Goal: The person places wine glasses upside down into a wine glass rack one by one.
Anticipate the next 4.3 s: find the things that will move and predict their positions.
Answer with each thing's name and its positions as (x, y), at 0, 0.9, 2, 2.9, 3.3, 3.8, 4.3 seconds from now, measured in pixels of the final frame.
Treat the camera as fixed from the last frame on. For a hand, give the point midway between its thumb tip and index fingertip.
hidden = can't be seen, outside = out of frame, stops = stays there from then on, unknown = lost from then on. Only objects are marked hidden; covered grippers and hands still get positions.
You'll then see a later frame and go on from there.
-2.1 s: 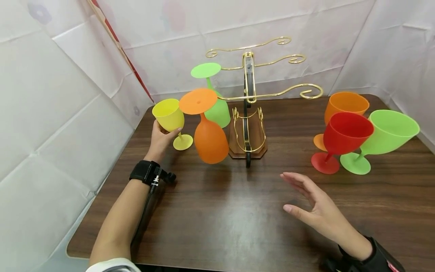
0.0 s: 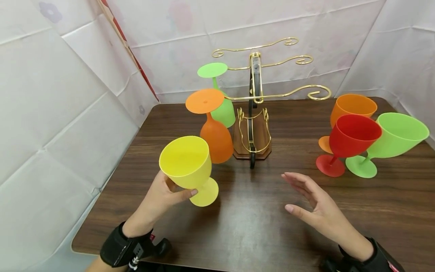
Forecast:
yellow plastic wine glass: (190, 168) (255, 188) (270, 189) (261, 207) (258, 195) (264, 190) (266, 193)
left hand: (188, 175) (248, 189) (256, 188) (251, 194) (245, 190) (250, 193) (249, 196)
right hand: (281, 191) (270, 193) (268, 190) (258, 213) (271, 209) (264, 199) (264, 200)

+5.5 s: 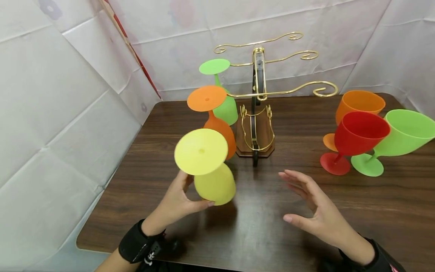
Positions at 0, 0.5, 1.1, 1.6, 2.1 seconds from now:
yellow plastic wine glass: (212, 175) (182, 162) (181, 132) (186, 109) (191, 89)
left hand: (203, 182) (175, 169) (174, 139) (178, 116) (187, 100)

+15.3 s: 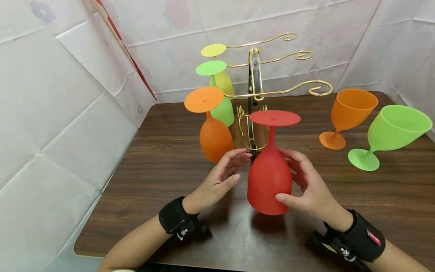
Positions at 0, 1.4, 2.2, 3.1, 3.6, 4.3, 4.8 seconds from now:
red plastic wine glass: (270, 171) (264, 165) (294, 131) (310, 120) (305, 126) (302, 128) (302, 128)
left hand: (241, 164) (252, 173) (239, 171) stops
right hand: (273, 172) (263, 174) (292, 140) (307, 130) (303, 135) (299, 137) (313, 133)

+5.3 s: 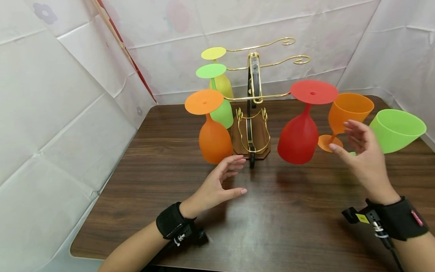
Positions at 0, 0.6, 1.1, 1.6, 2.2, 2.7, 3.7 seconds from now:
green plastic wine glass: (390, 135) (390, 135) (390, 135) (390, 135) (385, 134) (388, 133) (346, 157)
right hand: (336, 133) (394, 135) (417, 136) (410, 135) (385, 133) (386, 133) (342, 159)

